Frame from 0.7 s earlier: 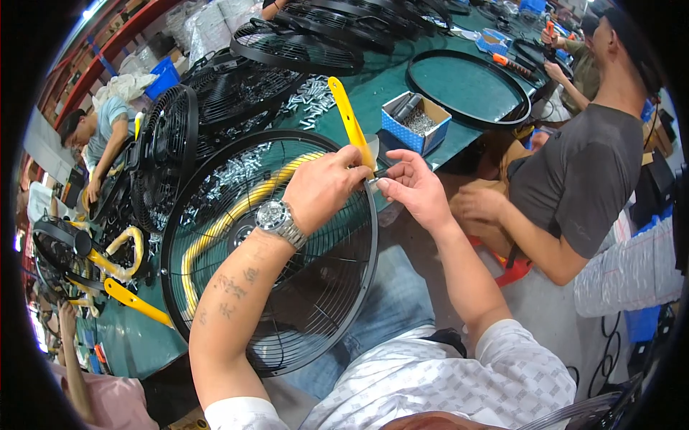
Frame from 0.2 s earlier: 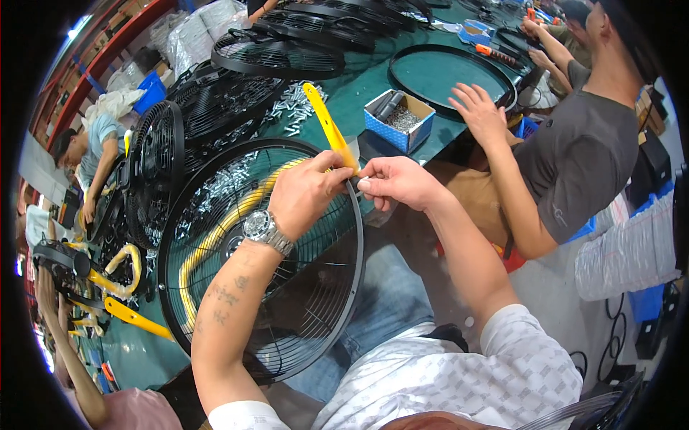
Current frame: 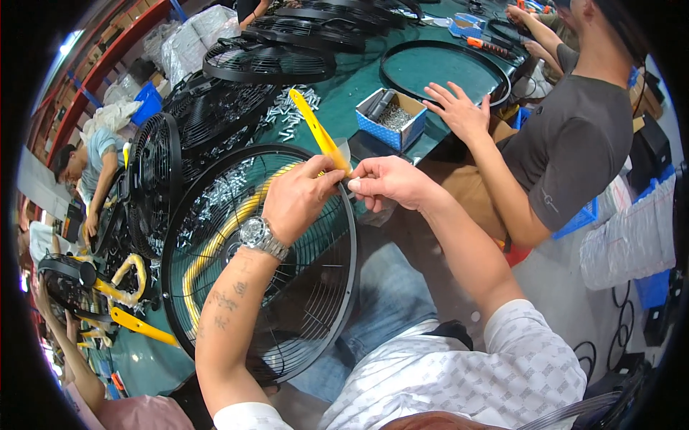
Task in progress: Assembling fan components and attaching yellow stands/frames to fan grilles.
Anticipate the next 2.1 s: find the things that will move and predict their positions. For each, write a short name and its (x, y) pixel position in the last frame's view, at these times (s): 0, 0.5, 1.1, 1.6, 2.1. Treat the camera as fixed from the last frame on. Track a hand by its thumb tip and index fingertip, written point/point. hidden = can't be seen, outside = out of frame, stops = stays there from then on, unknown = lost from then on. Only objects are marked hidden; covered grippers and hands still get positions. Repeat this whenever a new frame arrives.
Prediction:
round black fan grille with motor: (259, 262) (254, 268) (259, 267) (260, 268) (235, 250)
left hand: (331, 191)/(341, 175) (291, 237)/(290, 226) (168, 285)/(161, 292) (170, 284)/(162, 290) (142, 268)/(135, 272)
right hand: (350, 183)/(351, 186) (382, 221)/(357, 204) (360, 238)/(345, 213) (359, 242)/(343, 217) (355, 235)/(336, 191)

